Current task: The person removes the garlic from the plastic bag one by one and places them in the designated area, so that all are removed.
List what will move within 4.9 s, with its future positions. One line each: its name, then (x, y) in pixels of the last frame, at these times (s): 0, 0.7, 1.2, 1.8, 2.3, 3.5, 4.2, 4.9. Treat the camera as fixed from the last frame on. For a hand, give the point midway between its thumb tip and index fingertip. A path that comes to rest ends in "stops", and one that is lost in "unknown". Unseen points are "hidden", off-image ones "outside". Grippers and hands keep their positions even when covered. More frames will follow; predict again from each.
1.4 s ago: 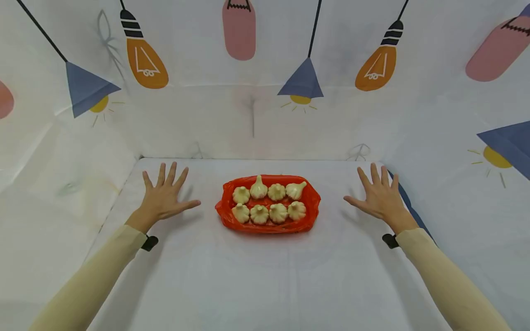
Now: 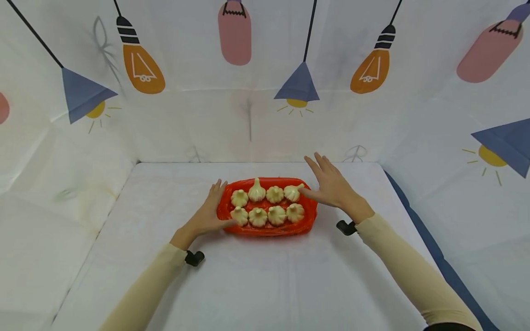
right hand: (304, 173) (281, 175) (262, 178) (250, 184) (242, 190) (240, 199) (240, 200) (244, 195)

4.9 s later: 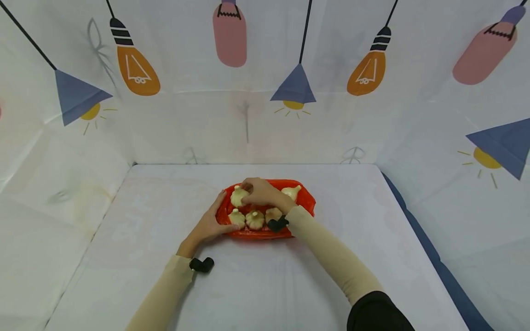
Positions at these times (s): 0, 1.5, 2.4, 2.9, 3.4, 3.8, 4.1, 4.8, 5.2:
garlic bulb: (239, 197) (295, 171) (325, 173) (330, 184) (326, 192) (324, 193) stops
right hand: (240, 197) (302, 172) (332, 175) (338, 186) (334, 192) stops

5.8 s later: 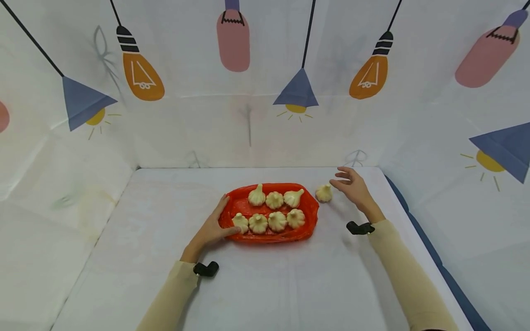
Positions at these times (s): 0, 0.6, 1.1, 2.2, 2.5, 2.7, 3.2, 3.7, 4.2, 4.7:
long-stemmed garlic bulb: (257, 197) (257, 197) (257, 197) (256, 196) (255, 196) (253, 197) (249, 198) (245, 199) (246, 199) (249, 195)
right hand: (337, 175) (311, 172) (292, 174) (261, 193) (257, 194) (254, 195) (247, 195) (242, 198) (243, 201) (248, 195)

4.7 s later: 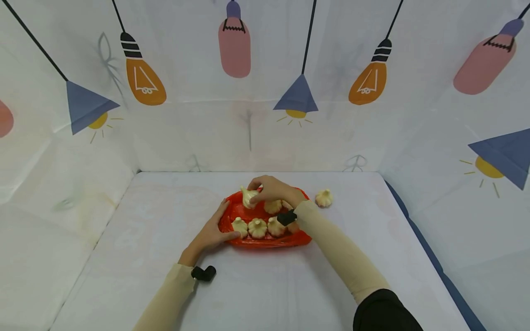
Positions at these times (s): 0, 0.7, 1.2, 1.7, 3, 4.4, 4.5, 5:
long-stemmed garlic bulb: (249, 199) (270, 183) (286, 181) (303, 177) (346, 188) (343, 198) stops
right hand: (248, 198) (271, 182) (287, 180) (307, 176) (353, 188) (350, 199) stops

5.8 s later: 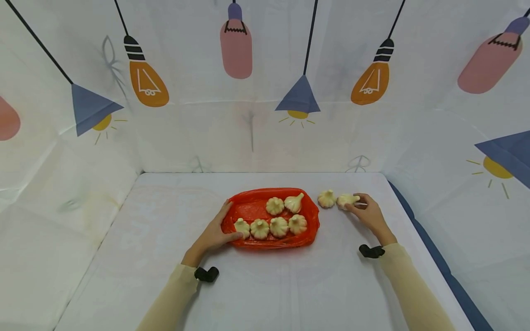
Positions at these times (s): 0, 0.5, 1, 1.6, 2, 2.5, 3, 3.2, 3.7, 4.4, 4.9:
right hand: (354, 201) (352, 200) (363, 192) (347, 173) (324, 174) (308, 177) (297, 182) (294, 184) (283, 192) (277, 199) (276, 201)

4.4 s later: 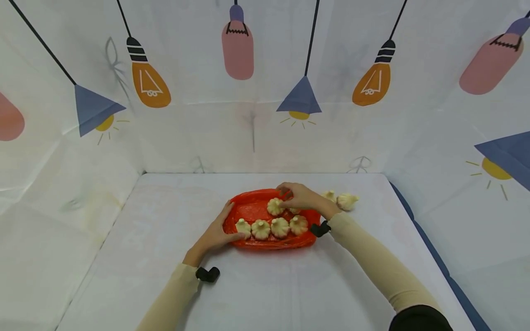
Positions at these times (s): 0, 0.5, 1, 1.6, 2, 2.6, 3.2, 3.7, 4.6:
garlic bulb: (276, 206) (275, 206) (271, 207) (267, 208) (268, 208) (265, 208) (268, 201) (272, 197) (294, 189)
right hand: (278, 199) (277, 201) (269, 201) (267, 206) (266, 210) (264, 210) (267, 201) (272, 197) (296, 189)

